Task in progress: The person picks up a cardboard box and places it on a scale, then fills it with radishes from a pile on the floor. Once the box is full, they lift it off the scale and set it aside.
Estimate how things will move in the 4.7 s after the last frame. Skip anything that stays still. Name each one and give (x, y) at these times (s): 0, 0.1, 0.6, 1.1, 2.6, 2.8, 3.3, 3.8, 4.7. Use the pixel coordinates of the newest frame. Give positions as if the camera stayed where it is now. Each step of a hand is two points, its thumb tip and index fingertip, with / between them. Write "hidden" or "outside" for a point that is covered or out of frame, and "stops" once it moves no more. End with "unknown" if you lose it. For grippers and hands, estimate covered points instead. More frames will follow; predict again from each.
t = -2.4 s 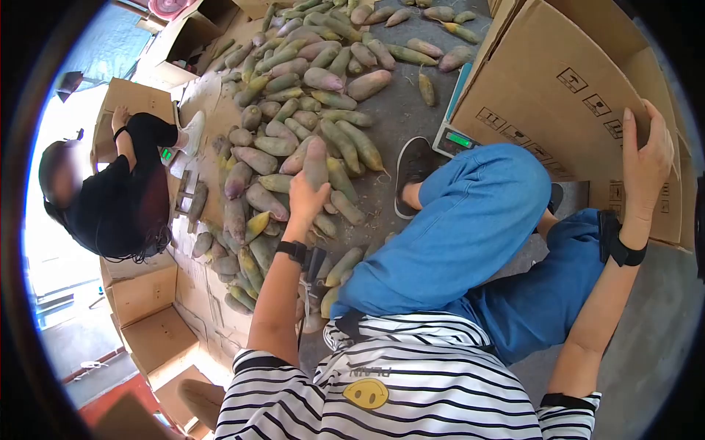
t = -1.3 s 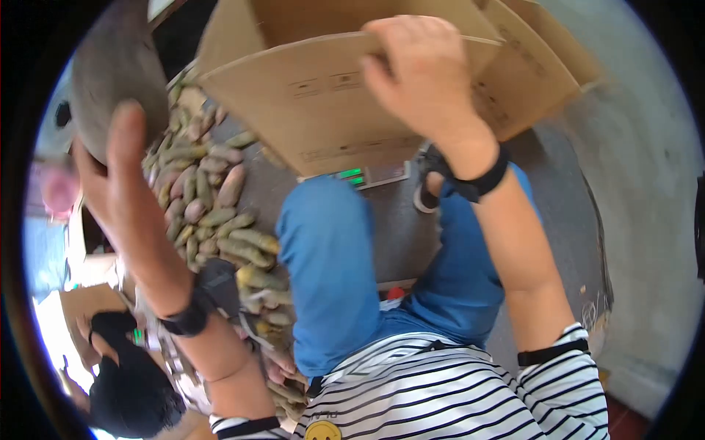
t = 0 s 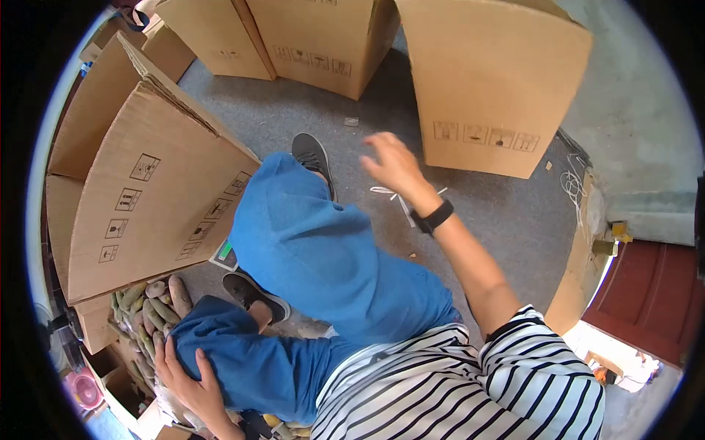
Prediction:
open cardboard box: (492, 88) (492, 88) (492, 88) (492, 88) (470, 65) (437, 53) (419, 80) (419, 66) (419, 66)
right hand: (365, 160)/(368, 142) (401, 160)/(407, 147) (399, 181)/(414, 164) (377, 166)/(376, 175) (487, 25)/(504, 19) (452, 24)/(459, 1) (350, 169)/(334, 163) (267, 249)/(256, 214) (207, 402)/(207, 391)

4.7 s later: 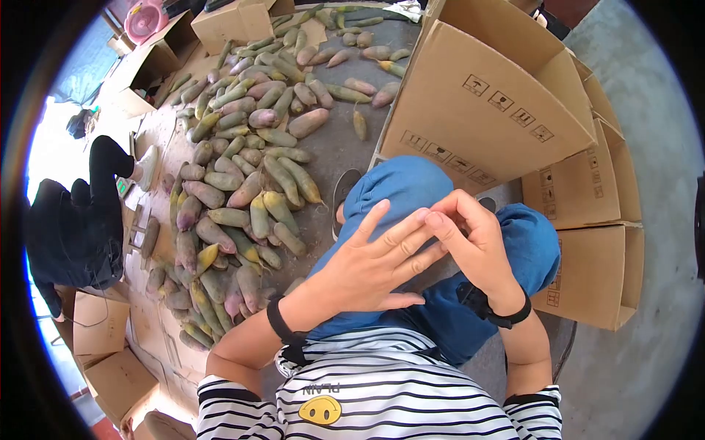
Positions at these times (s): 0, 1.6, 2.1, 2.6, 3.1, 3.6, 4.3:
long purple-green radish: (187, 251) (192, 242) (331, 128) (538, 73) hidden hidden hidden
plump gray-green radish: hidden hidden hidden hidden (249, 278) (247, 279) (282, 226)
left hand: (420, 300)/(442, 245) (198, 257)/(183, 255) (276, 181)/(282, 173) (349, 129)/(328, 107) (282, 289)/(274, 286) (259, 290)/(242, 293) (273, 241)/(279, 249)
right hand: (434, 220)/(432, 216) (527, 96)/(545, 83) (534, 102)/(547, 90) (535, 105)/(544, 89) stops

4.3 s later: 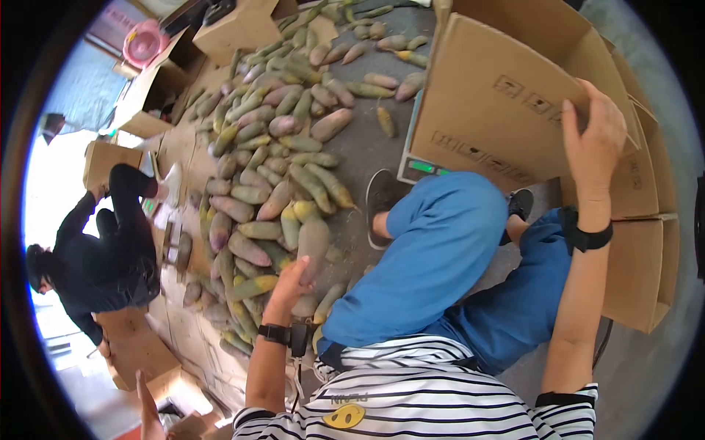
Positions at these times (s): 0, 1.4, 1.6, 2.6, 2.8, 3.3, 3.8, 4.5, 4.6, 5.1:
plump pinkish-green radish: hidden (336, 315) (335, 315) (305, 239) (312, 102) hidden hidden hidden hidden hidden
green radish with yellow tip: (329, 301) (329, 301) (329, 301) (329, 301) (329, 301) (329, 301) (335, 298) (278, 226) stops
long green radish: (349, 291) (349, 291) (349, 291) (349, 291) (349, 291) (349, 291) (349, 291) (349, 291) (349, 299) (329, 266)
left hand: (306, 259)/(313, 264) (325, 316)/(319, 298) (333, 323)/(327, 306) (306, 243)/(286, 226) (291, 129)/(266, 103) (363, 203)/(353, 186) (339, 307)/(327, 292) (347, 269)/(337, 253) (361, 284)/(353, 267) (330, 256)/(317, 241)

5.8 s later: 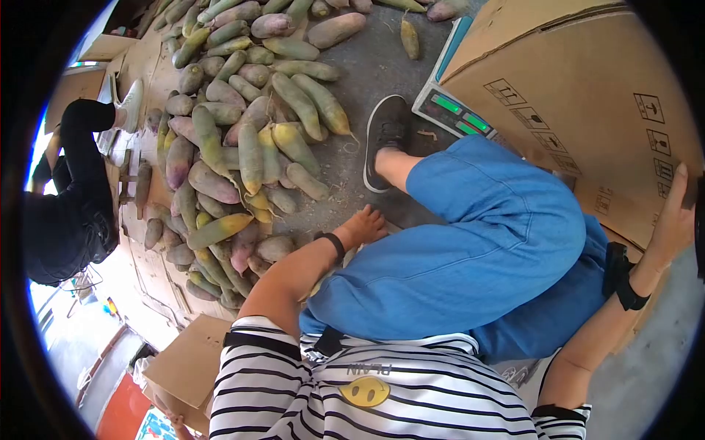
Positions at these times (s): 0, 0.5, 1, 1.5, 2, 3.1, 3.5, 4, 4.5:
small purple radish: (376, 223) (326, 163) hidden hidden hidden hidden hidden hidden hidden
left hand: (375, 233)/(379, 228) (334, 181)/(314, 157) unknown

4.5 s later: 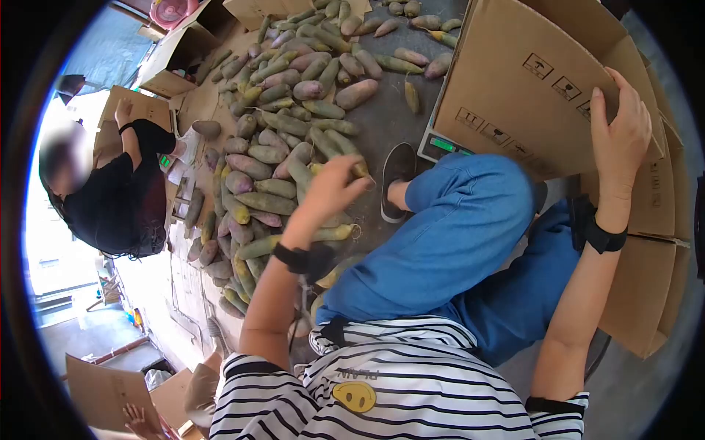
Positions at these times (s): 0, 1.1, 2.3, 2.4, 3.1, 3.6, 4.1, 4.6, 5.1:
slender green and yellow radish: (331, 233) (331, 233) (331, 233) (331, 233) (310, 230) (307, 170) hidden hidden hidden
stubby brownish-green radish: (291, 252) (291, 252) (291, 252) (291, 252) (291, 252) (291, 252) (293, 251) (295, 249) (300, 239)
left hand: (367, 185)/(360, 162) (326, 221)/(325, 206) (314, 270)/(309, 259) (315, 278)/(309, 266) (342, 237)/(344, 229) (295, 182)/(279, 167) unknown

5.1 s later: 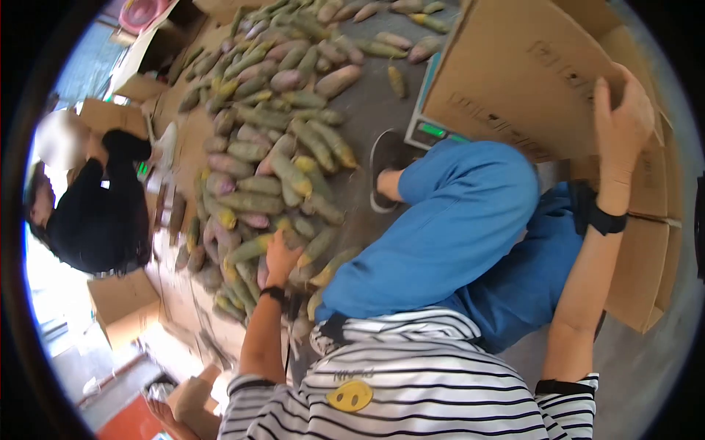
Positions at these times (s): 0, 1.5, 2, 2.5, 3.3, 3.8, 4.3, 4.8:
slender green and yellow radish: hidden hidden hidden hidden hidden hidden (533, 11) (474, 71)
left hand: (300, 247)/(281, 227) (439, 169)/(416, 99) (421, 157)/(397, 94) (421, 160)/(395, 91) (566, 48)/outside (551, 42)/(563, 6) (538, 65)/(541, 34) (538, 49)/(534, 44)
right hand: (604, 78)/(617, 65) (628, 103)/(649, 92) (644, 117)/(654, 108) (647, 124)/(658, 115) (652, 129)/(664, 119) unknown

